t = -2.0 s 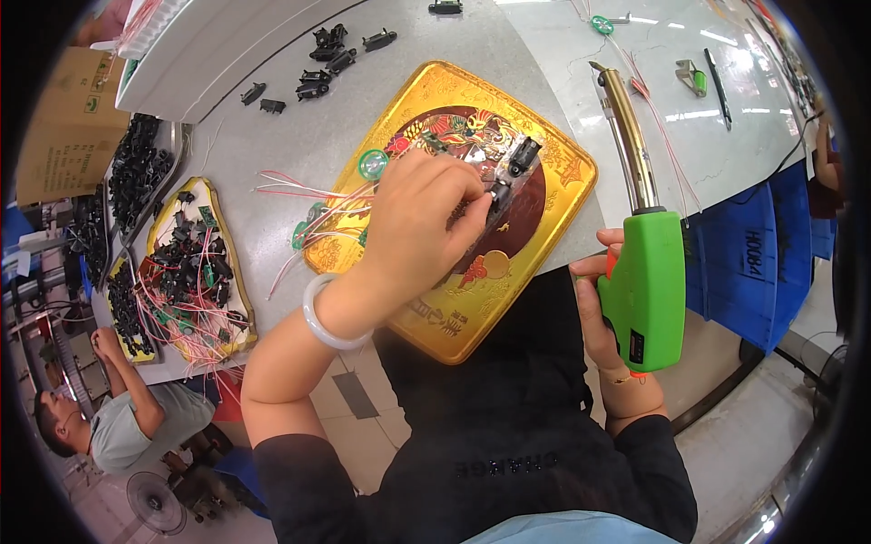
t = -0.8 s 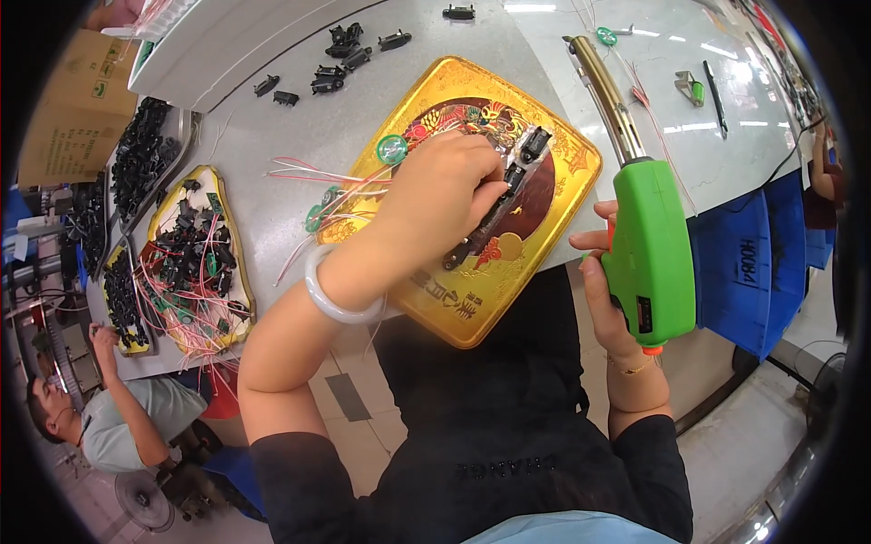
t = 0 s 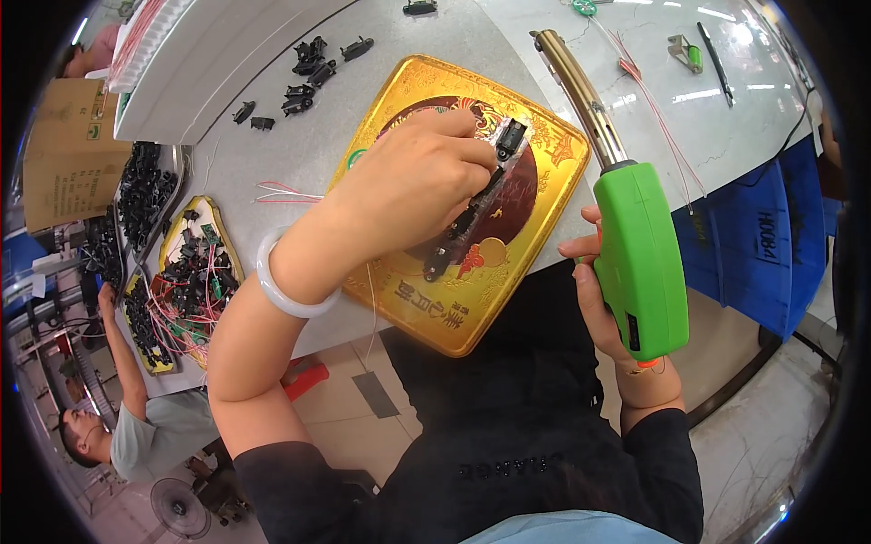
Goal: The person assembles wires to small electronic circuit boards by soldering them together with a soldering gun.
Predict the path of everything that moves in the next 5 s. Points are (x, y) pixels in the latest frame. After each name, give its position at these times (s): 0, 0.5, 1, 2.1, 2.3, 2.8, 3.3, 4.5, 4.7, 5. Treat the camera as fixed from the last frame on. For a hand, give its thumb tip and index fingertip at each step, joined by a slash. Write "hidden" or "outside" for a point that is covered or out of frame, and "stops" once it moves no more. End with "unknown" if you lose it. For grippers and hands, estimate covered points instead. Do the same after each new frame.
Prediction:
green soldering gun: (631, 201) (634, 205) (671, 219) (675, 211) (654, 190) (736, 255) (748, 269) (611, 357) (622, 370) (598, 406)
small circuit board with wires and round green speaker: (629, 67) (629, 67) (629, 67) (629, 67) (629, 67) (629, 67) (608, 72) (493, 440) (480, 450) (463, 450)
black plastic component with wired board: (491, 182) (492, 183) (429, 129) (446, 163) stops
left hand: (466, 194)/(466, 189) (468, 189)/(469, 184) (369, 123)/(378, 105) (366, 116)/(381, 89) (430, 83)/(430, 65) (598, 59)/(602, 54) (613, 70)/(611, 67) (496, 437)/(493, 413) (475, 439)/(475, 415) (475, 444)/(472, 435)
right hand: (577, 259)/(598, 228) (596, 263)/(602, 214) (608, 286)/(625, 231) (619, 280)/(640, 224) (600, 274)/(620, 217) (661, 295)/(695, 251) (683, 304)/(715, 265) (518, 413)/(527, 404) (532, 410)/(538, 403) (513, 429)/(512, 418)

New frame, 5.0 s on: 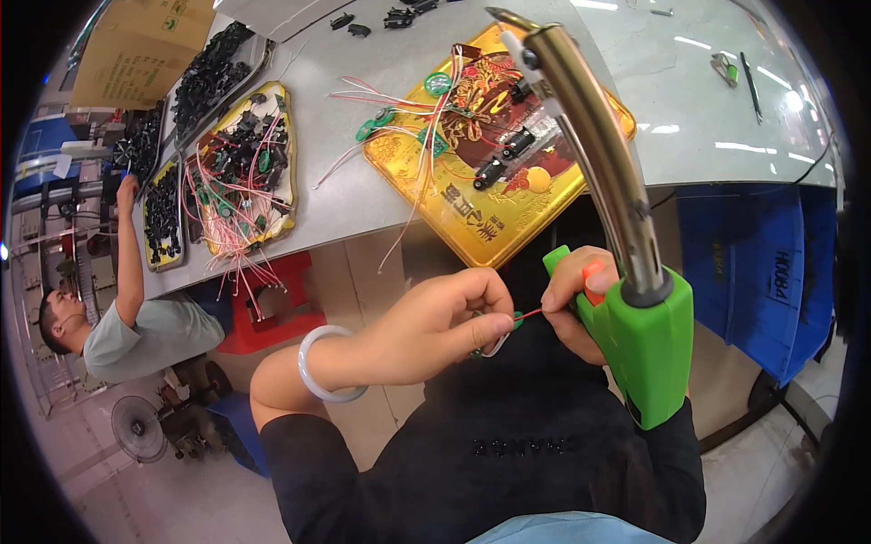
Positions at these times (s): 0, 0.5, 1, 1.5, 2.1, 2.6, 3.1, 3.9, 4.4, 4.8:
green soldering gun: (645, 296) (637, 281) (664, 250) (658, 247) (673, 226) (656, 250) (658, 243) (657, 246) (656, 253) (660, 254)
small circuit board with wires and round green speaker: (495, 337) (469, 322) (469, 329) (463, 319) (461, 64) (536, 110) hidden hidden hidden hidden
left hand: (511, 328)/(506, 325) (493, 284)/(485, 300) (508, 302)/(504, 315) (473, 302)/(465, 310) (491, 48)/(474, 57) (561, 87)/(551, 88) (563, 88)/(553, 87) stops
right hand: (553, 322)/(560, 295) (543, 306)/(551, 282) (549, 286)/(575, 248) (560, 278)/(581, 242) (633, 257)/(650, 216) (623, 269)/(628, 248) (622, 257)/(628, 243) (618, 258)/(623, 251) (617, 266)/(624, 255) (620, 267)/(627, 254)

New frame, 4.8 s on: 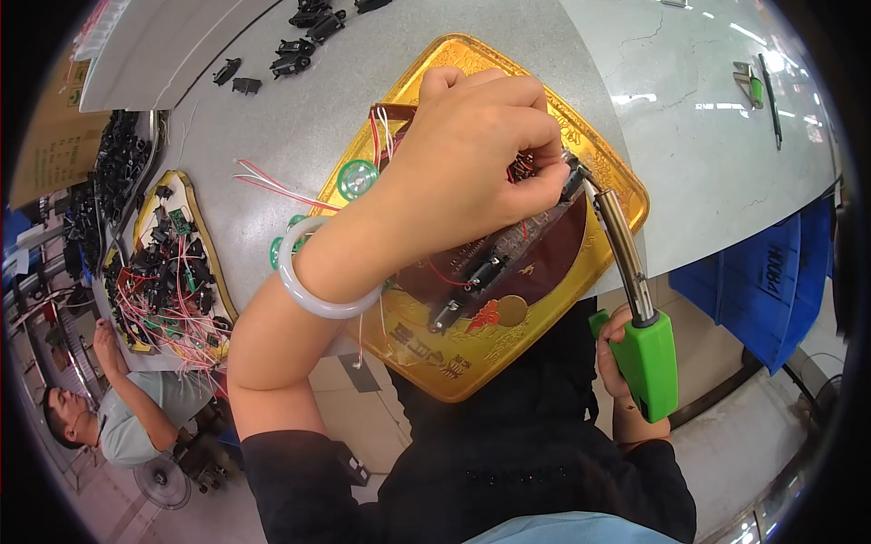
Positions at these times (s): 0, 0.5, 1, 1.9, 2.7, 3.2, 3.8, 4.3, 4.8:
green soldering gun: (648, 330) (643, 334) (667, 337) (651, 319) (634, 325) (639, 328) (671, 325) stops
right hand: (603, 342)/(612, 333) (604, 334)/(616, 341) (621, 339)/(628, 331) (606, 326)/(611, 320) (595, 320)/(604, 320) (602, 326)/(607, 323) (612, 345)/(630, 325) stops

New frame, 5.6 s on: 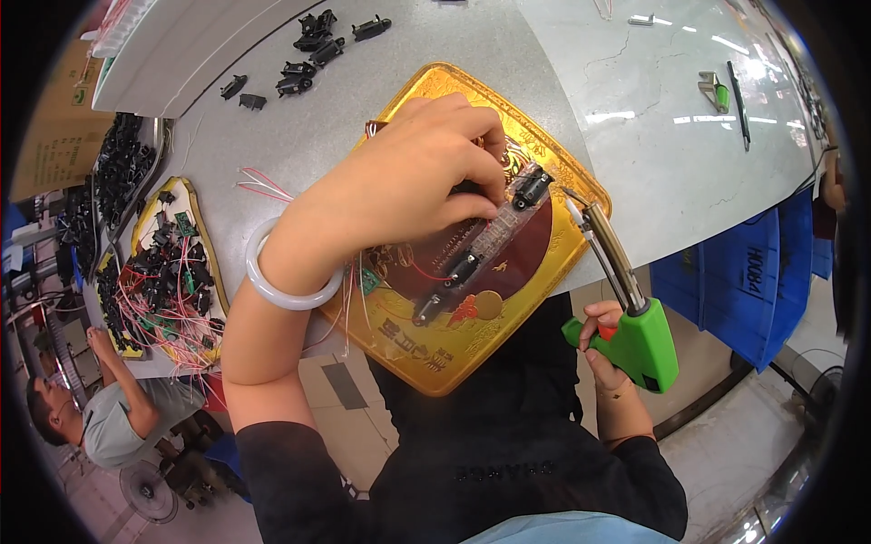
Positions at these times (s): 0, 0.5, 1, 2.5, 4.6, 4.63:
green soldering gun: (642, 318) (659, 296) (615, 308) (636, 307) (639, 315) (639, 315)
left hand: (489, 211)/(486, 195) (506, 195)/(497, 185) (485, 235)/(486, 223) (491, 228)/(482, 217) stops
right hand: (586, 355)/(600, 319) (606, 351)/(615, 309) (562, 358)/(569, 328) (593, 326)/(601, 320) (597, 329)/(606, 323) (598, 330)/(607, 324)

